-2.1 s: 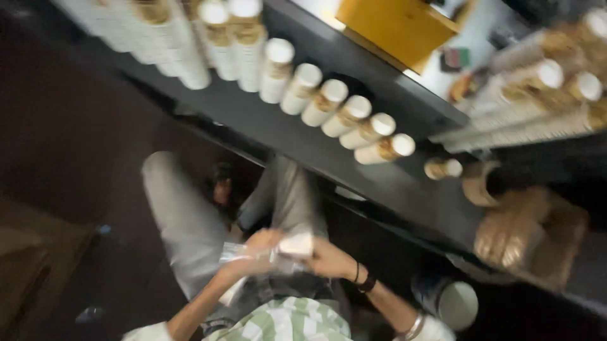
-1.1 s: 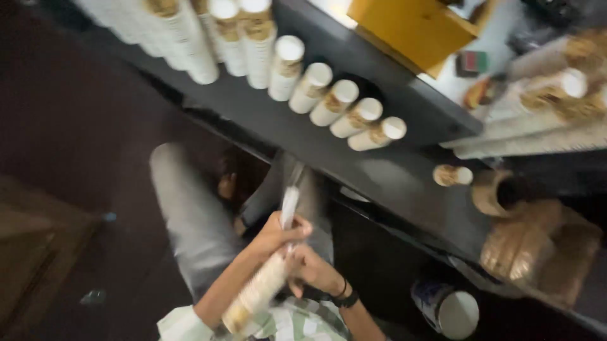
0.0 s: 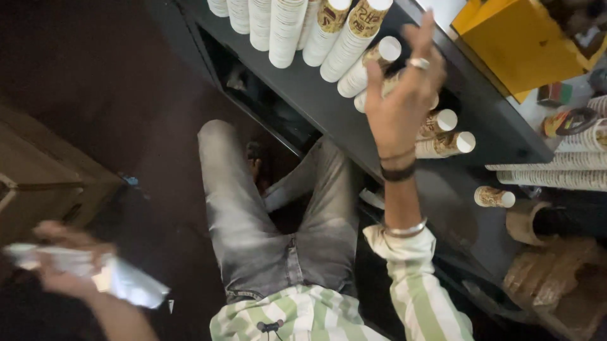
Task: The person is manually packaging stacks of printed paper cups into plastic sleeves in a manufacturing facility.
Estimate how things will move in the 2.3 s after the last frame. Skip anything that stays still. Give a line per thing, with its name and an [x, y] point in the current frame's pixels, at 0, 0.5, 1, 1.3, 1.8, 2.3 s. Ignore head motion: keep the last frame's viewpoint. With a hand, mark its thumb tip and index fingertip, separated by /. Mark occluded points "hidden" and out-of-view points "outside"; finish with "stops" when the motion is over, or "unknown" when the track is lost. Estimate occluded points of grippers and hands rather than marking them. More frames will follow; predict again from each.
bundle of clear plastic sleeves: [95, 272] [265, 206] [285, 230] [312, 241] [304, 233] [292, 208]
short stack of printed paper cups: [368, 66] [346, 117] [453, 188] [463, 177] [455, 176] [455, 176]
small stack of a few paper cups: [494, 197] [494, 197] [494, 197] [494, 197] [501, 203] [509, 210]
left hand: [36, 253]/[42, 243] [267, 172]/[279, 170] [295, 200]/[303, 201] [328, 219]/[335, 222] [319, 205]/[326, 209] [311, 183]/[313, 183]
right hand: [372, 63]/[428, 25] [334, 121]/[363, 98] [459, 191]/[493, 182] [474, 182]/[514, 168] [530, 202]/[593, 200] [488, 200]/[504, 201]

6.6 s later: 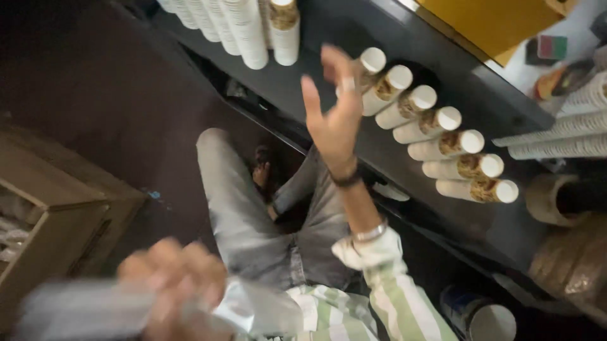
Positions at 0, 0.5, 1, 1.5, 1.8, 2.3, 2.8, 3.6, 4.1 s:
bundle of clear plastic sleeves: [171, 308] [215, 239] [303, 256] [340, 225] [350, 239] [348, 242] [323, 213] [417, 208] [366, 204]
small stack of a few paper cups: hidden [306, 20] [520, 223] hidden hidden hidden hidden hidden hidden
short stack of printed paper cups: [477, 190] [477, 190] [477, 190] [477, 190] [477, 190] [477, 190] [477, 190] [477, 190] [366, 243]
clear plastic sleeve: hidden hidden hidden hidden hidden [382, 222] [326, 197] [448, 242] [368, 247]
left hand: [183, 329]/[177, 314] [213, 206]/[218, 200] [302, 227]/[315, 226] [344, 229]/[342, 229] [343, 245]/[342, 239] [362, 250]/[355, 229] [343, 207]/[343, 203] [449, 223]/[445, 226] [381, 215]/[384, 216]
right hand: [304, 80]/[324, 52] [293, 39]/[331, 5] [503, 227]/[557, 233] [433, 226]/[473, 220] [372, 219]/[377, 214] [412, 203]/[406, 203] [384, 207]/[375, 200] [515, 234]/[504, 237] [409, 218]/[406, 215]

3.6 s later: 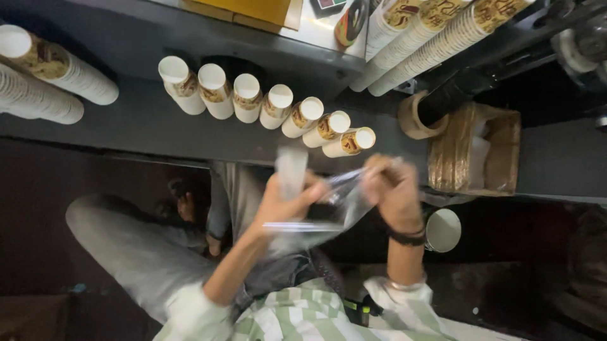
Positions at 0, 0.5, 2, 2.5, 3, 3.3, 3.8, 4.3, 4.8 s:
bundle of clear plastic sleeves: [290, 189] [269, 197] [186, 251] [225, 224] [208, 237] [206, 227] [219, 237] [266, 243] [297, 185]
short stack of printed paper cups: [348, 143] [285, 233] hidden hidden hidden hidden hidden hidden hidden
clear plastic sleeve: [327, 208] [283, 239] hidden hidden hidden hidden hidden hidden hidden
clear plastic sleeve: hidden hidden hidden hidden [243, 227] [255, 238] [242, 233] [260, 279] [334, 116]
left hand: [321, 190]/[324, 192] [287, 201]/[292, 200] [205, 241]/[174, 224] [231, 227]/[207, 194] [224, 222]/[229, 225] [228, 219]/[235, 216] [230, 224]/[235, 225] [276, 256]/[279, 249] [301, 153]/[304, 159]
right hand: [371, 175]/[367, 180] [302, 196]/[299, 194] [194, 251]/[193, 247] [228, 229]/[229, 225] [253, 201]/[252, 208] [271, 199]/[262, 212] [258, 203]/[258, 219] [284, 263]/[268, 252] [331, 129]/[332, 122]

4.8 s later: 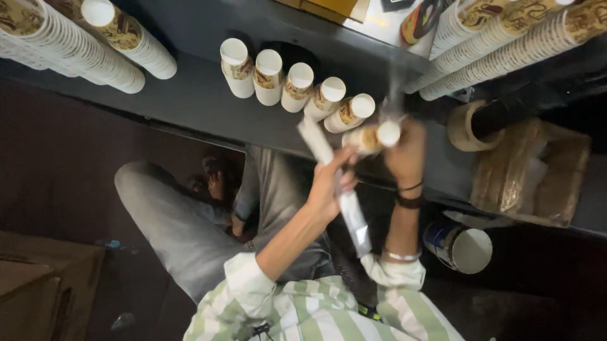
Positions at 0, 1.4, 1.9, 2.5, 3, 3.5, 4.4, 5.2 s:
bundle of clear plastic sleeves: [337, 185] hidden [180, 225] [187, 230] [104, 173] [274, 227] [292, 213] [292, 214]
long stack of printed paper cups: hidden hidden hidden hidden [188, 237] [382, 186] [437, 97] [506, 112]
right hand: [380, 131]/[383, 124] [270, 218]/[265, 200] unknown

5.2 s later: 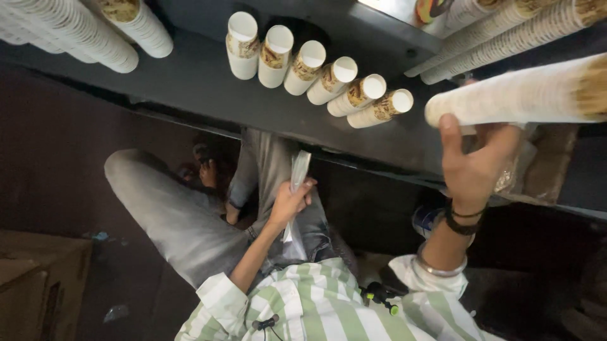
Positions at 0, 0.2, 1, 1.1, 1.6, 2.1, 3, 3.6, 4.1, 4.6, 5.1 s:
bundle of clear plastic sleeves: [296, 202] [297, 203] [297, 203] [297, 203] [274, 193] [297, 197] [276, 206] [260, 205] [296, 236] [383, 161] [281, 171]
long stack of printed paper cups: [522, 97] [433, 131] [458, 120] [491, 126] [430, 103] [408, 77] stops
short stack of printed paper cups: hidden hidden [401, 128] [401, 128] [401, 128] [401, 128] [401, 128] [401, 128] [401, 128] [401, 128] [278, 223]
clear plastic sleeve: hidden hidden hidden hidden hidden hidden [302, 179] [268, 214] [266, 282] [413, 145] [271, 229]
left hand: [308, 183]/[315, 184] [311, 183]/[316, 186] [311, 184]/[315, 187] [311, 183]/[316, 186] [282, 180]/[287, 175] [307, 186]/[306, 181] [291, 223]/[270, 182] [276, 189]/[281, 189] [295, 244]/[302, 239] [420, 142]/[416, 135] [298, 175]/[300, 180]
right hand: [446, 121]/[501, 93] [406, 137]/[441, 119] [418, 132]/[458, 106] [437, 132]/[487, 110] [411, 120]/[423, 116] [367, 172]/[374, 157] [319, 158]/[314, 161] [301, 169]/[293, 164] [297, 244]/[293, 246] [454, 98]/[456, 92] [313, 196]/[300, 196]

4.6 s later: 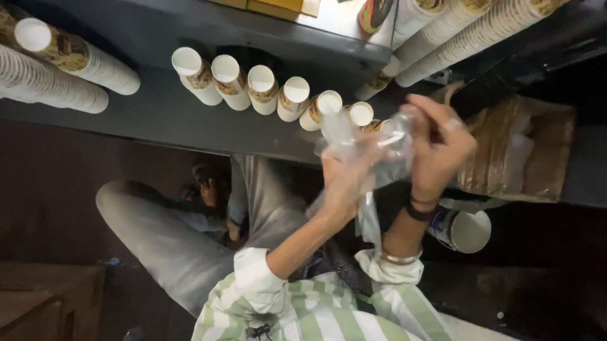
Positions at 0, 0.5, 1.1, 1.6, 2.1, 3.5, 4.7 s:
bundle of clear plastic sleeves: [353, 175] [262, 191] [215, 235] [212, 230] [209, 224] [227, 246] [281, 192]
short stack of printed paper cups: [381, 131] [261, 244] [251, 254] hidden hidden hidden hidden
clear plastic sleeve: [379, 156] [255, 251] [248, 251] hidden hidden hidden hidden
clear plastic sleeve: hidden hidden hidden hidden hidden [198, 224] [319, 198]
left hand: [386, 154]/[383, 146] [278, 194]/[282, 198] [228, 228]/[231, 221] [177, 301]/[168, 289] [229, 231]/[211, 204] [231, 224]/[239, 220] [308, 178]/[315, 177]
right hand: [411, 106]/[415, 100] [292, 214]/[282, 215] [227, 203]/[225, 195] [225, 203]/[218, 192] [223, 220]/[222, 220] [252, 203]/[236, 193] [362, 161]/[357, 166]

